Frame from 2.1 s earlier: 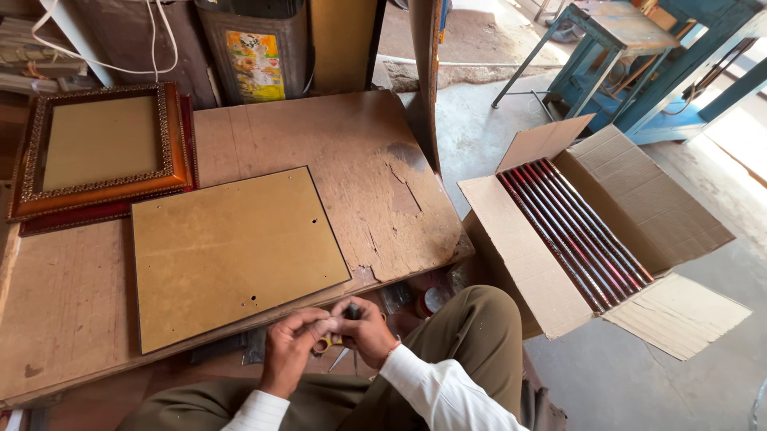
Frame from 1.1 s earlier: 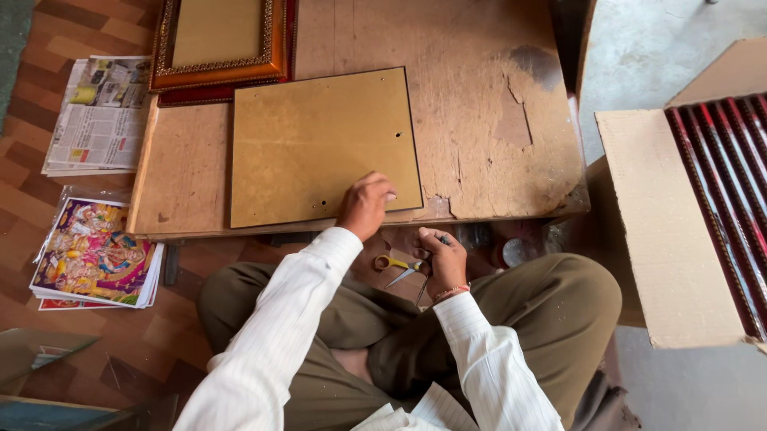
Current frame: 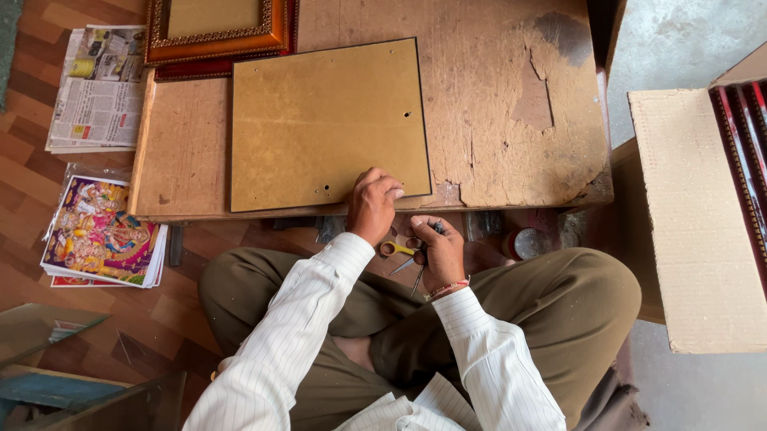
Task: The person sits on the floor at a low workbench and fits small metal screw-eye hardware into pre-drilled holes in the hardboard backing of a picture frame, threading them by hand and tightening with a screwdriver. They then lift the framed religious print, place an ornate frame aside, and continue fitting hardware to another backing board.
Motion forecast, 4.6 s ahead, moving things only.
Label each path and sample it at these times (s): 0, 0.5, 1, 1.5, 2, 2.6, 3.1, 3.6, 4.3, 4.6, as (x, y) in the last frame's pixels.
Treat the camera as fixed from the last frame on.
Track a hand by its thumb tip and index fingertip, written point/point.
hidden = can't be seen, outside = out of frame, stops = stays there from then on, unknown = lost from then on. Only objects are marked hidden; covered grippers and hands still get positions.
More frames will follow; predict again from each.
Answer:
dark-handled screwdriver: (429, 245) (428, 246) (426, 247) (426, 248) (452, 211) (418, 155) (413, 153) (413, 153) (413, 153) (423, 154)
left hand: (397, 192)/(398, 190) (394, 193)/(399, 189) (395, 184)/(395, 184) (398, 183)/(396, 180) (405, 177)/(400, 173) (414, 175)/(419, 167) stops
right hand: (416, 220)/(415, 222) (416, 222)/(415, 223) (414, 221)/(413, 224) (413, 222)/(412, 225) (442, 211)/(450, 193) (420, 159)/(418, 128) (413, 154)/(407, 125) (411, 155)/(407, 125) (415, 156)/(408, 133) (408, 157)/(418, 141)

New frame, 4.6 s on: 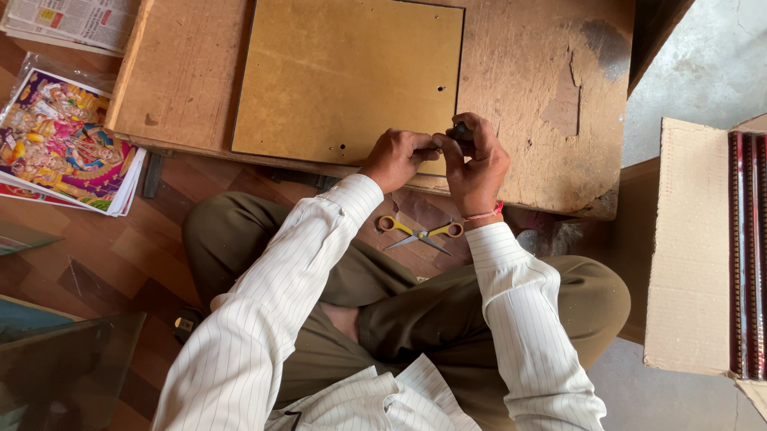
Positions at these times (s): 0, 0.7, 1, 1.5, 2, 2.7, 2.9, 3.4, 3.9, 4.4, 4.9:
dark-handled screwdriver: (458, 135) (454, 138) (452, 135) (453, 138) (451, 137) (445, 131) stops
right hand: (441, 135)/(457, 120) (435, 138)/(450, 126) (437, 137)/(452, 110) (439, 138)/(451, 122) (434, 140)/(455, 138) (440, 139)/(448, 119) (440, 139)/(448, 119) (444, 136)/(443, 114) (446, 133)/(445, 108) (436, 133)/(449, 113) (436, 132)/(444, 99)

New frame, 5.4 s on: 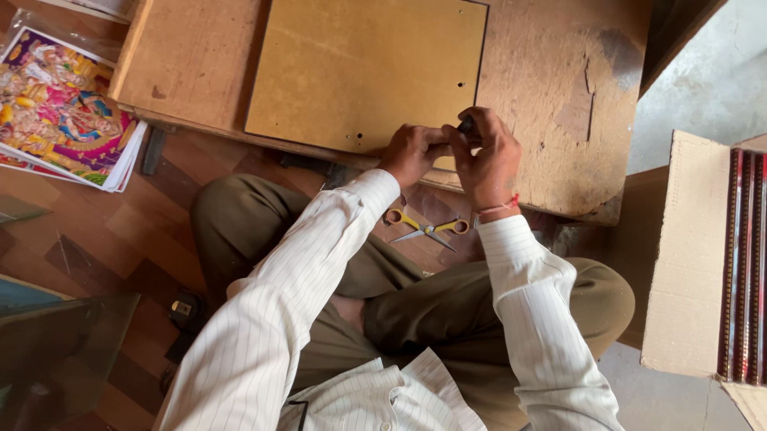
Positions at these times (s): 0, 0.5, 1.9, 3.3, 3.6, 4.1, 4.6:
left hand: (454, 147)/(454, 140) (456, 146)/(451, 141) (431, 149)/(429, 145) (450, 159)/(444, 152) (449, 156)/(447, 146) (453, 156)/(443, 154) (452, 153)/(448, 148)
right hand: (450, 127)/(464, 111) (453, 126)/(470, 117) (448, 133)/(455, 105) (459, 133)/(456, 120) (450, 131)/(461, 125) stops

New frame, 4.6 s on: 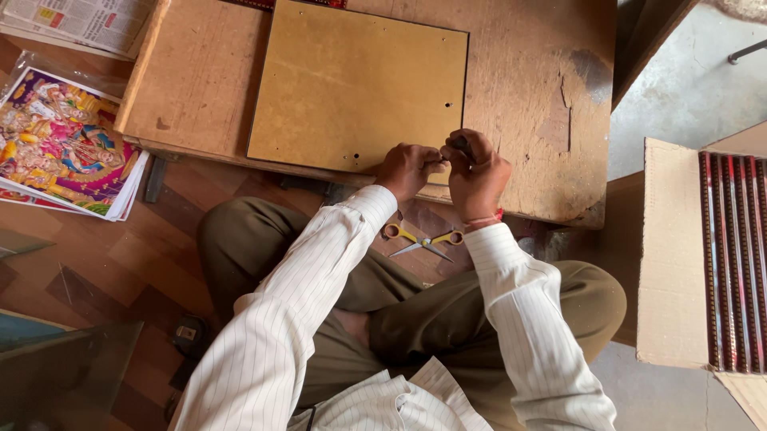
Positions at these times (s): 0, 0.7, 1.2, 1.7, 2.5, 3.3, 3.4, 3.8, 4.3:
tan hardboard frame backing: (358, 93) (372, 94) (437, 89) (423, 83) (421, 88) (411, 84) stops
dark-handled screwdriver: (455, 145) (478, 174) (522, 163) (379, 201) (428, 197) (407, 165) stops
left hand: (446, 164)/(442, 160) (280, 115)/(262, 107) (381, 154)/(356, 126) (381, 157)/(352, 125) (373, 163)/(350, 128) (379, 167)/(362, 122) (380, 170)/(362, 124) (379, 171)/(364, 127) (376, 170)/(362, 131)
right hand: (454, 148)/(456, 138) (466, 173)/(466, 172) (510, 158)/(512, 155) (362, 207)/(365, 203) (413, 197)/(408, 190) (394, 164)/(392, 161) stops

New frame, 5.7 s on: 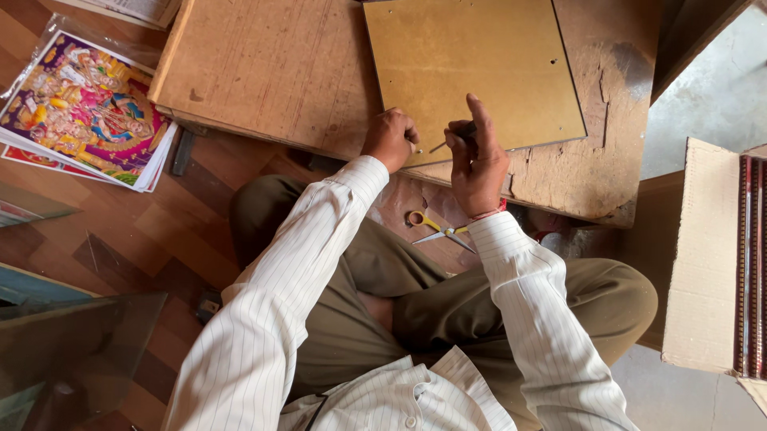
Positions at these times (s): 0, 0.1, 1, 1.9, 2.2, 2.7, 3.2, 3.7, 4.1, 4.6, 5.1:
dark-handled screwdriver: (457, 134) (452, 133) (452, 128) (445, 127) (453, 127) (457, 125) (450, 122) (445, 123) (443, 123) (443, 134) (439, 139)
left hand: (411, 146)/(410, 142) (411, 145)/(412, 143) (428, 148)/(430, 140) (427, 145)/(428, 138) (425, 143)/(427, 138) (429, 144)/(429, 139) (429, 144)/(427, 138) (429, 144)/(427, 137) (431, 144)/(428, 137) (416, 152)/(421, 146) (417, 149)/(422, 147)
right hand: (457, 136)/(473, 99) (454, 135)/(469, 96) (445, 131)/(464, 94) (441, 127)/(453, 97) (446, 129)/(459, 106) (438, 121)/(463, 114) (447, 127)/(461, 84) (443, 126)/(452, 89) (441, 125)/(449, 87) (436, 130)/(449, 107) (433, 140)/(442, 126)

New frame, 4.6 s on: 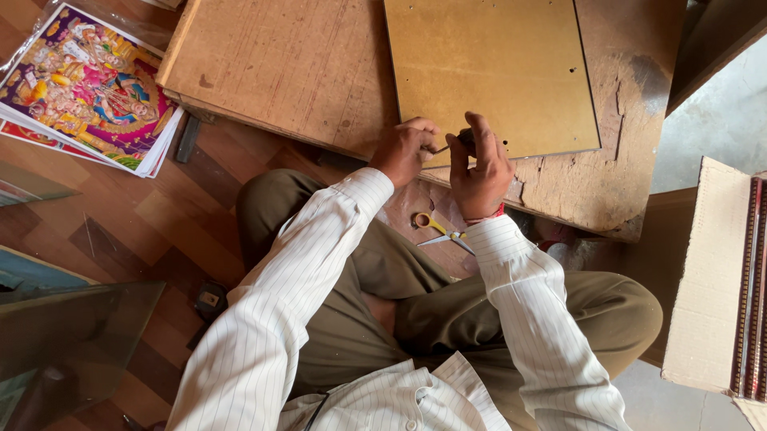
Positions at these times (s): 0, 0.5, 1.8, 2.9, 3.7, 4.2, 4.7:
left hand: (429, 155)/(434, 149) (430, 151)/(435, 150) (451, 148)/(450, 139) stops
right hand: (454, 136)/(470, 113) (451, 146)/(462, 132) (465, 130)/(474, 97) (467, 133)/(472, 104) (454, 129)/(472, 120) (451, 127)/(472, 129) (460, 131)/(464, 116)

